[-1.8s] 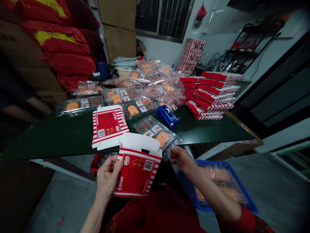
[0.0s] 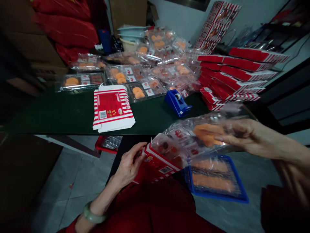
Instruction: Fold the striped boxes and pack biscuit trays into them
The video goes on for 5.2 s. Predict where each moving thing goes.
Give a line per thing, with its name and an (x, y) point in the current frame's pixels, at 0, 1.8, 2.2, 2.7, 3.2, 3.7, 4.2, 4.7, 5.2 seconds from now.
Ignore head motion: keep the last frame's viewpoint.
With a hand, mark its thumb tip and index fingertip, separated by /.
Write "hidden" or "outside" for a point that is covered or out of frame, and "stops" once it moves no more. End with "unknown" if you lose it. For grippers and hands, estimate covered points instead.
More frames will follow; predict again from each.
red striped box: (156, 165) (153, 170) (153, 163) (145, 167) (145, 163) (134, 162) (144, 160) (138, 158) (141, 162)
wrapped biscuit tray: hidden hidden (161, 131) (145, 151) hidden hidden hidden hidden hidden
left hand: (142, 155)/(146, 147) (154, 163)/(149, 144) (152, 150)/(149, 147) (150, 160)/(145, 150) (150, 156)/(143, 143) (134, 153)/(122, 145) (141, 155)/(126, 145) (132, 151)/(113, 140) (133, 149)/(117, 141)

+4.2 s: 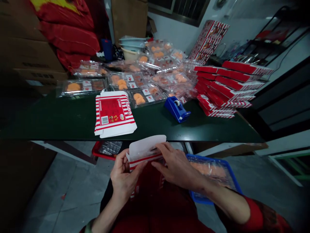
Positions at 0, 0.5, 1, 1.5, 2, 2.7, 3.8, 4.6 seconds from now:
left hand: (145, 160)/(130, 150) (136, 157)/(116, 146) (136, 155)/(121, 146) (134, 150)/(130, 144) (131, 151)/(138, 150) (144, 162)/(141, 157) (142, 161)/(142, 158) (137, 159)/(147, 156)
right hand: (154, 162)/(154, 151) (162, 157)/(154, 146) (163, 151)/(160, 149) (162, 151)/(158, 141) (163, 152)/(156, 150) (162, 161)/(162, 158) (159, 164)/(154, 159) (157, 155)/(156, 163)

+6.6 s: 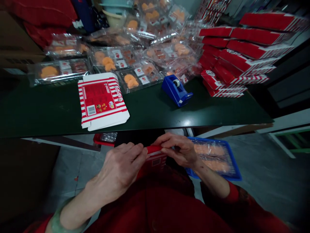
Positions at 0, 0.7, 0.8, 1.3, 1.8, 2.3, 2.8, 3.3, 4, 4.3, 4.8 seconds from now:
red striped box: (153, 159) (146, 159) (146, 161) (150, 154) (145, 158) (147, 159) (147, 160) (151, 145) (161, 148) (179, 165) (207, 140)
left hand: (143, 155)/(148, 154) (142, 159)/(137, 142) (141, 153)/(140, 149) (141, 148)/(141, 147) (135, 155)/(135, 153) (138, 156)/(139, 153) (139, 155)/(138, 152) (148, 150)/(152, 149) (158, 161)/(160, 162) (169, 185)/(175, 190) (208, 170)/(187, 115)
right hand: (162, 152)/(161, 153) (164, 146)/(161, 145) (163, 146)/(160, 143) (176, 120)/(171, 120) (183, 92)/(185, 93) (191, 83)/(189, 85) (188, 94)/(186, 96) (161, 144)/(165, 153) (166, 150)/(160, 159) (185, 159)/(173, 169) (257, 159)/(232, 149)

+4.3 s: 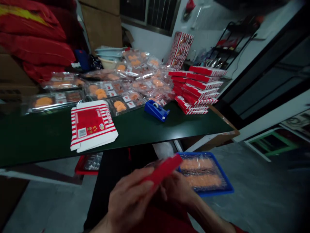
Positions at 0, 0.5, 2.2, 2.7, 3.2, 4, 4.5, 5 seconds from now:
red striped box: (162, 173) (180, 148) (213, 80) (208, 76) stops
stack of packed striped boxes: (195, 89) (195, 89) (196, 92) (202, 82) (200, 94) stops
left hand: (150, 184)/(153, 185) (165, 157)/(153, 127) (191, 70)/(193, 69) (207, 54)/(208, 56) (188, 79)/(193, 89) unknown
right hand: (165, 165)/(158, 178) (203, 153)/(192, 150) (211, 68)/(212, 73) (220, 57)/(216, 68) (236, 81)/(219, 86) (230, 82)/(215, 87) unknown

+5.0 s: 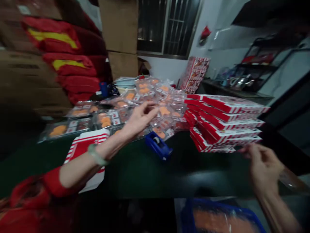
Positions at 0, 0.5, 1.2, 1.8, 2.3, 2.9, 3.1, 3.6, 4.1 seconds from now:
red striped box: (85, 150) (65, 170) (26, 178) hidden hidden outside outside outside outside
left hand: (147, 114)/(146, 109) (95, 186)/(93, 169) (67, 192)/(38, 178) outside outside outside/(85, 225) outside/(97, 232) outside/(83, 210) (79, 211)/(86, 195)
right hand: (233, 149)/(232, 151) (97, 145)/(96, 142) (58, 135)/(65, 132) outside outside outside/(105, 231) outside/(123, 224) outside/(131, 207) (123, 217)/(125, 206)

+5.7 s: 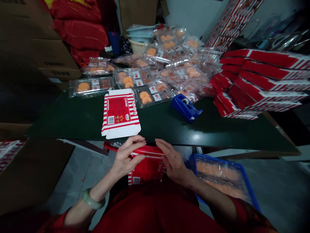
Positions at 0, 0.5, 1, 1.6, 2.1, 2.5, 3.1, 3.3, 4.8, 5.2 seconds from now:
red striped box: (147, 164) (146, 162) (148, 158) (150, 162) (164, 149) (169, 162) (137, 158) (140, 157) (104, 156) (109, 155)
wrapped biscuit tray: (153, 93) (153, 93) (153, 93) (153, 93) (153, 93) (153, 93) (153, 93) (153, 93) (150, 95) (152, 82)
left hand: (144, 154)/(147, 145) (138, 145)/(142, 144) (141, 145)/(143, 143) (142, 146)/(142, 144) (158, 153)/(163, 153) (172, 164)/(177, 163) (112, 170)/(104, 172) (100, 176)/(76, 170) (100, 161)/(103, 157) (102, 157)/(104, 152)
right hand: (164, 156)/(157, 142) (180, 130)/(175, 127) (194, 111)/(197, 110) (197, 111)/(195, 112) (178, 147)/(179, 159) (180, 151)/(181, 165) (158, 161)/(155, 163) (151, 152)/(150, 146) (140, 109)/(134, 95) (134, 91)/(135, 87)

